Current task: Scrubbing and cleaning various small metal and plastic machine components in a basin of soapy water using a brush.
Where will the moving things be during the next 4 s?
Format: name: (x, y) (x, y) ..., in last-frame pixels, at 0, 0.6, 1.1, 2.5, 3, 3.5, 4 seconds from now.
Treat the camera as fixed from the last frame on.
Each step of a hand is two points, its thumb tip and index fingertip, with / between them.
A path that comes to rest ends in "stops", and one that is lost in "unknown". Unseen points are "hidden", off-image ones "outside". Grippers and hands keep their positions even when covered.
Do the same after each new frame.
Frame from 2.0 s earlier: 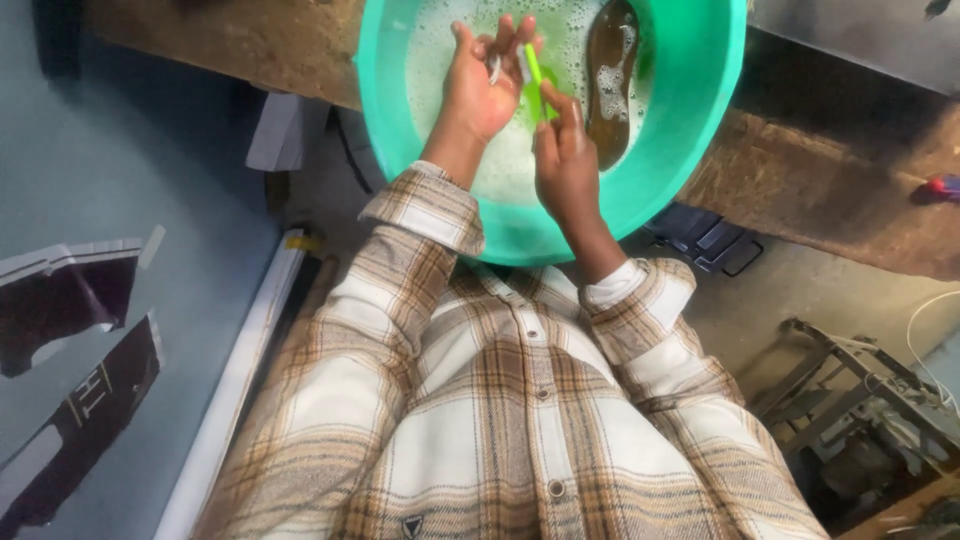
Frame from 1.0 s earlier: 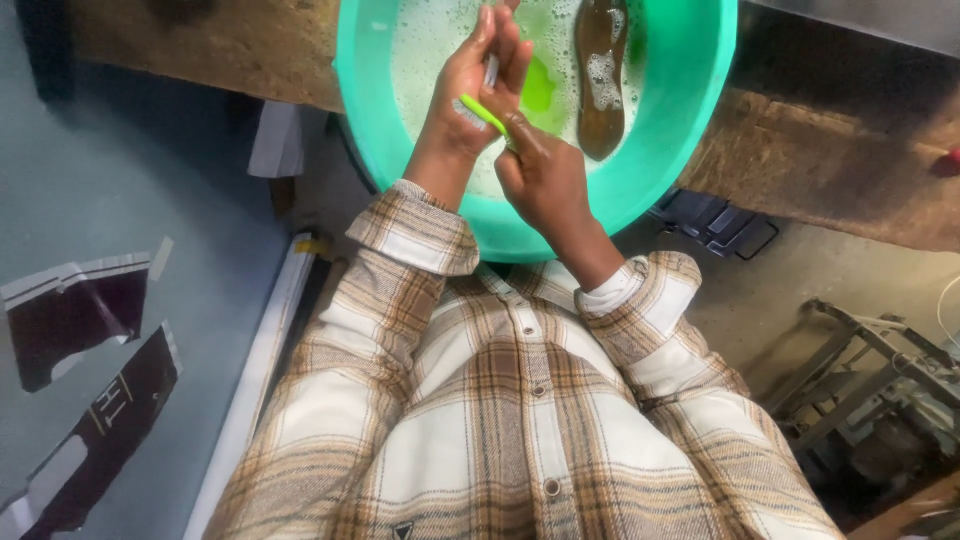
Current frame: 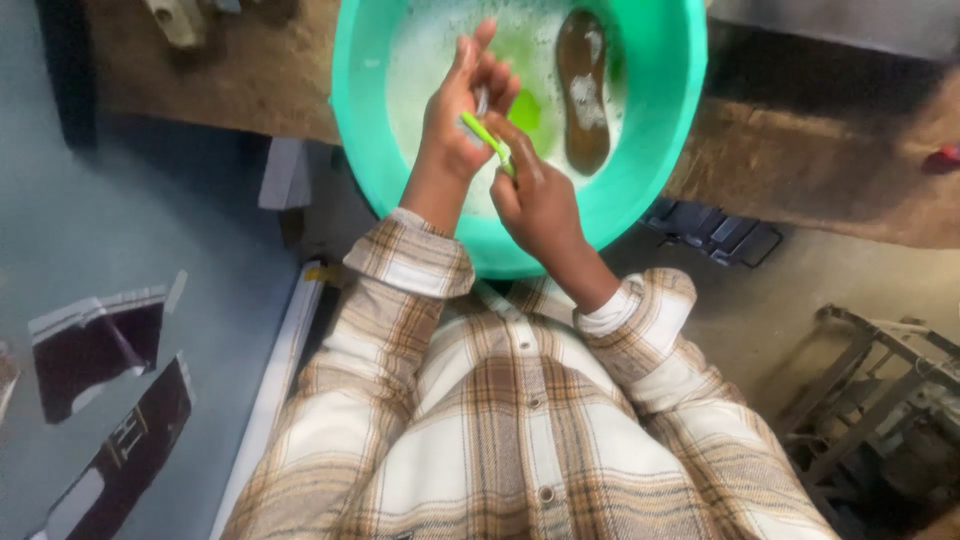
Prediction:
green toothbrush: (497, 147) (463, 91) (494, 104) (566, 110) (628, 105) (646, 53) (529, 139)
left hand: (463, 42)/(488, 31) (440, 60)/(432, 51) (459, 55)/(473, 55) (516, 42)/outside (556, 60)/(571, 30) (464, 80)/(462, 66) (216, 3)/(200, 3)
right hand: (508, 175)/(497, 124) (458, 109)/(462, 85) (505, 126)/(497, 103) (564, 136)/(562, 134) (632, 135)/(627, 118) (632, 105)/(637, 104) (524, 157)/(523, 148)

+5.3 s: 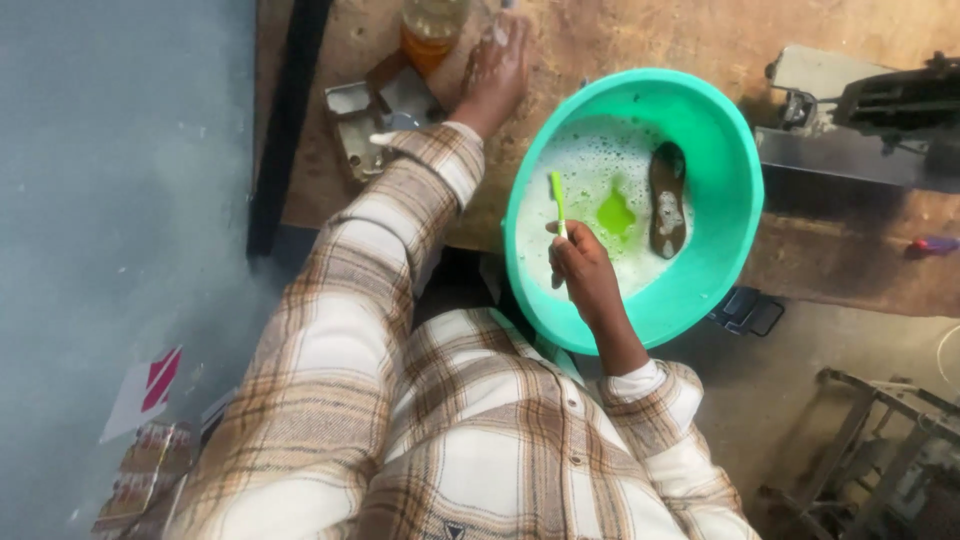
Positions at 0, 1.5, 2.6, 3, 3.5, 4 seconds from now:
green toothbrush: (561, 219) (579, 244) (587, 185) (589, 185) (438, 190) (448, 172)
left hand: (524, 55)/(521, 17) (462, 125)/(468, 113) (492, 166)/(495, 144) (500, 193)/(496, 177) (447, 161)/(451, 178) (444, 180)/(449, 164)
right hand: (557, 240)/(547, 232) (578, 250)/(575, 245) (579, 211)/(587, 191) (571, 213)/(584, 186) (555, 198)/(570, 173) (639, 191)/(688, 179)

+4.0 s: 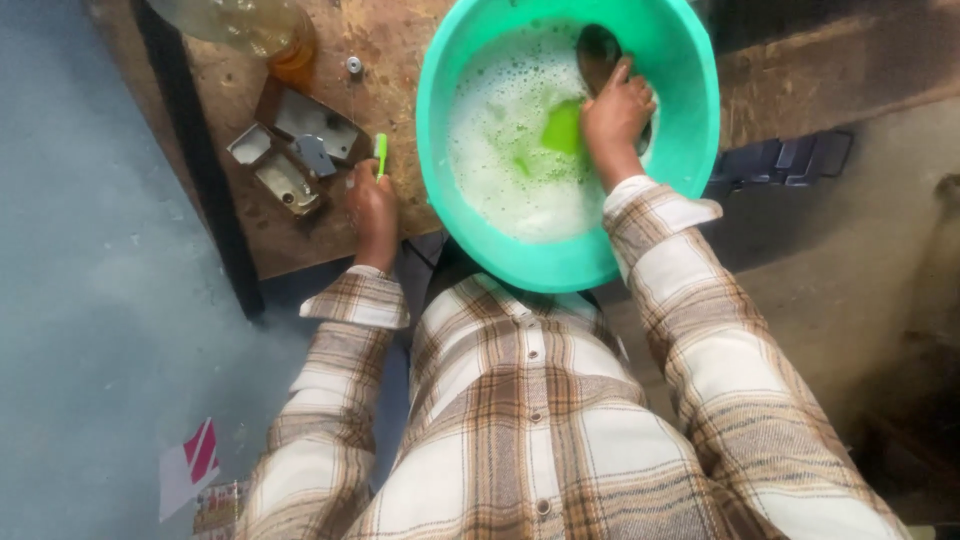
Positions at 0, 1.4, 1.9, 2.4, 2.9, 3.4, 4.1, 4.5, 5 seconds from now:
brown wooden scrub brush: (612, 84) (560, 131) (556, 132) (563, 128) (560, 138) stops
plastic bottle of yellow liquid: (252, 25) (252, 25) (235, 42) (234, 16) (329, 144) (493, 300) (512, 306) (508, 299) (494, 284)
left hand: (381, 181)/(377, 165) (454, 203)/(458, 223) (289, 35)/(151, 44) outside (358, 179)/(315, 91) (540, 264)/(490, 243) (535, 262)/(480, 256) (537, 257)/(480, 252) (522, 246)/(465, 241)
right hand: (583, 98)/(629, 60) (548, 154)/(573, 116) (547, 146)/(578, 105) (571, 167)/(600, 126) (519, 192)/(532, 139) (496, 315)/(483, 320) (518, 320)/(530, 335) (508, 311)/(539, 330) (491, 300)/(530, 322)

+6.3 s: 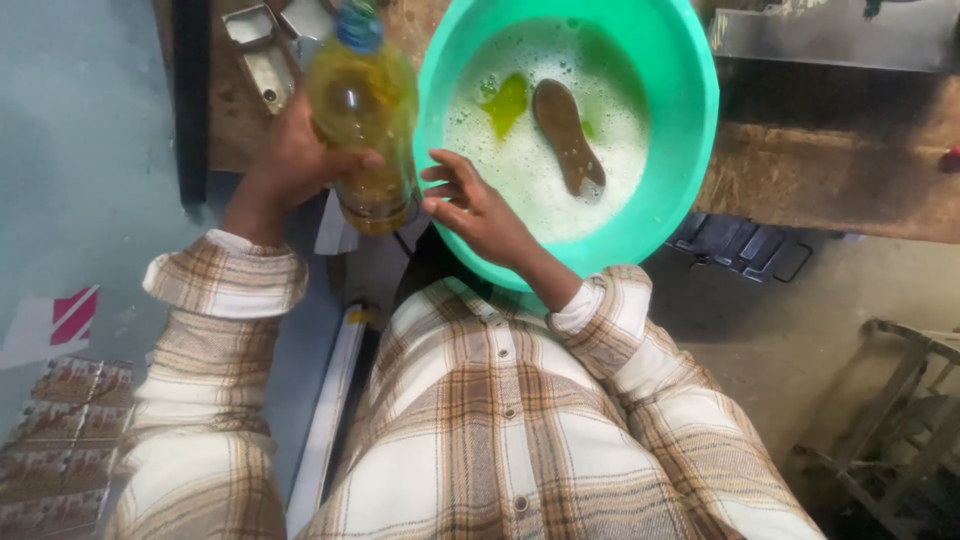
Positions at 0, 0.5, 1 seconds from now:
right hand: (429, 201)/(434, 155) (550, 161)/(592, 127) (559, 161)/(593, 133)

